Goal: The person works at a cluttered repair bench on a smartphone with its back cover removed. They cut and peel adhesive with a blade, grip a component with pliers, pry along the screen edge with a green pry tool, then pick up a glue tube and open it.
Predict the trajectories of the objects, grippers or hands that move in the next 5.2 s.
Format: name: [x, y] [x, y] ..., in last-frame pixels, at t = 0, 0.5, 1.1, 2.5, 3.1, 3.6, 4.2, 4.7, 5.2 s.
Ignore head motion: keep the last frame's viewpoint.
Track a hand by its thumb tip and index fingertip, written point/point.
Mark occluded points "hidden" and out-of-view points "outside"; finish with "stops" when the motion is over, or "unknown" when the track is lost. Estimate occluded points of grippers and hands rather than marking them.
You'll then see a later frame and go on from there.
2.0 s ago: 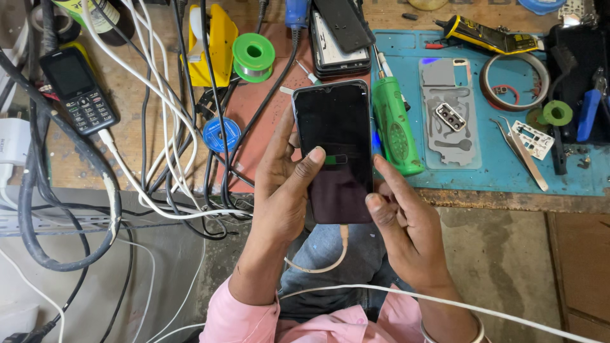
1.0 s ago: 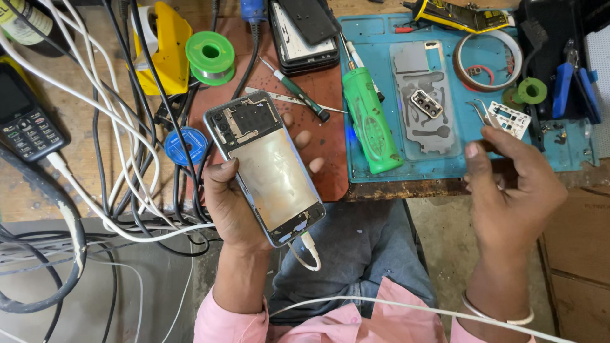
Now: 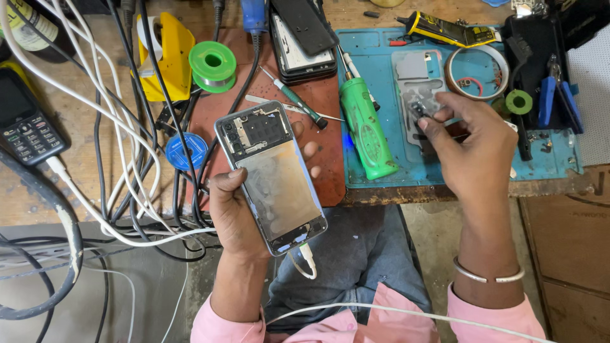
smartphone with back cover removed: [271, 179] [272, 179] [271, 178] [293, 191] [292, 186] [291, 184] [300, 188] [309, 191] [312, 192]
small camera lens cover: [419, 111] [438, 117] [419, 141] [382, 244] [376, 245] [507, 230] [328, 174] [292, 144] [291, 147]
left hand: [237, 173]/[275, 117] [238, 174]/[272, 118] [237, 173]/[274, 118] [254, 185]/[319, 140] [257, 177]/[319, 139] [256, 176]/[313, 133] [268, 171]/[321, 156] [279, 159]/[319, 154] [287, 158]/[321, 159]
right hand: [427, 121]/[443, 96] [444, 128]/[453, 119] [411, 164]/[435, 126] [384, 252]/[389, 233] [374, 261]/[378, 231] [533, 268]/[473, 216] [318, 202]/[336, 141] [308, 164]/[295, 120] [305, 181]/[290, 120]

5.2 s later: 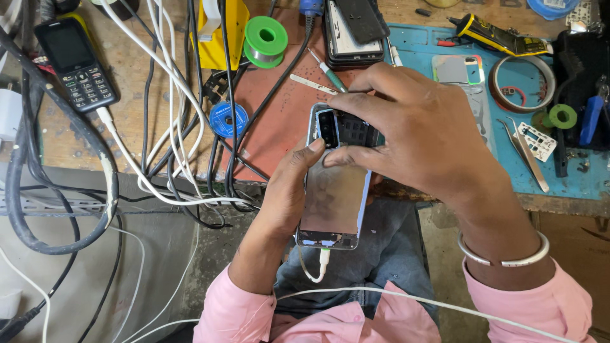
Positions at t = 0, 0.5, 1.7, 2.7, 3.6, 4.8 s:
smartphone with back cover removed: [335, 179] [339, 179] [350, 191] [305, 179] [306, 197] [320, 152]
small camera lens cover: [328, 129] [331, 129] [339, 151] [272, 129] [271, 148] hidden
left hand: [317, 142]/[348, 149] [316, 145]/[352, 151] [330, 161]/[353, 152] [267, 144]/[282, 129] [272, 164]/[255, 128] [332, 179]/[300, 122]
right hand: [334, 165]/[330, 103] [335, 161]/[339, 113] [343, 138]/[340, 135] [339, 258]/[348, 196] [340, 270]/[355, 199] [421, 202]/[433, 184]

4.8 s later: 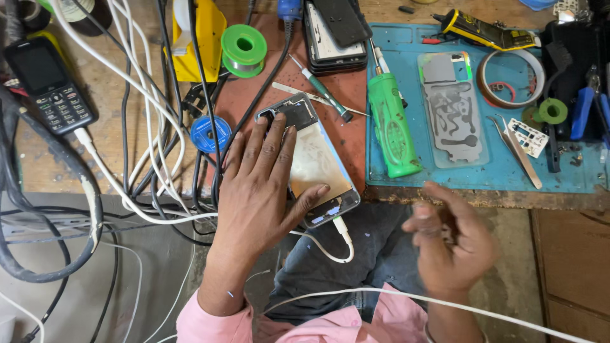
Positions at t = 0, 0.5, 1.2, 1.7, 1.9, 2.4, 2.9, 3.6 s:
black and yellow glue tube: [488, 32] [488, 32] [464, 25] [483, 65] [386, 248] [362, 252] [397, 240] [404, 245]
left hand: [323, 185]/[288, 129] [321, 194]/[292, 134] [272, 332]/[303, 255] [296, 259]/[284, 233] [320, 262]/[299, 222] [273, 268]/[268, 247] [331, 240]/[320, 223] [322, 220]/[316, 214]
right hand: [415, 203]/[426, 183] [474, 152]/[492, 143] [460, 41]/outside [447, 103]/[459, 34] [361, 277]/[352, 200] [478, 228]/[418, 175] [408, 254]/[379, 216] [413, 267]/[392, 215]

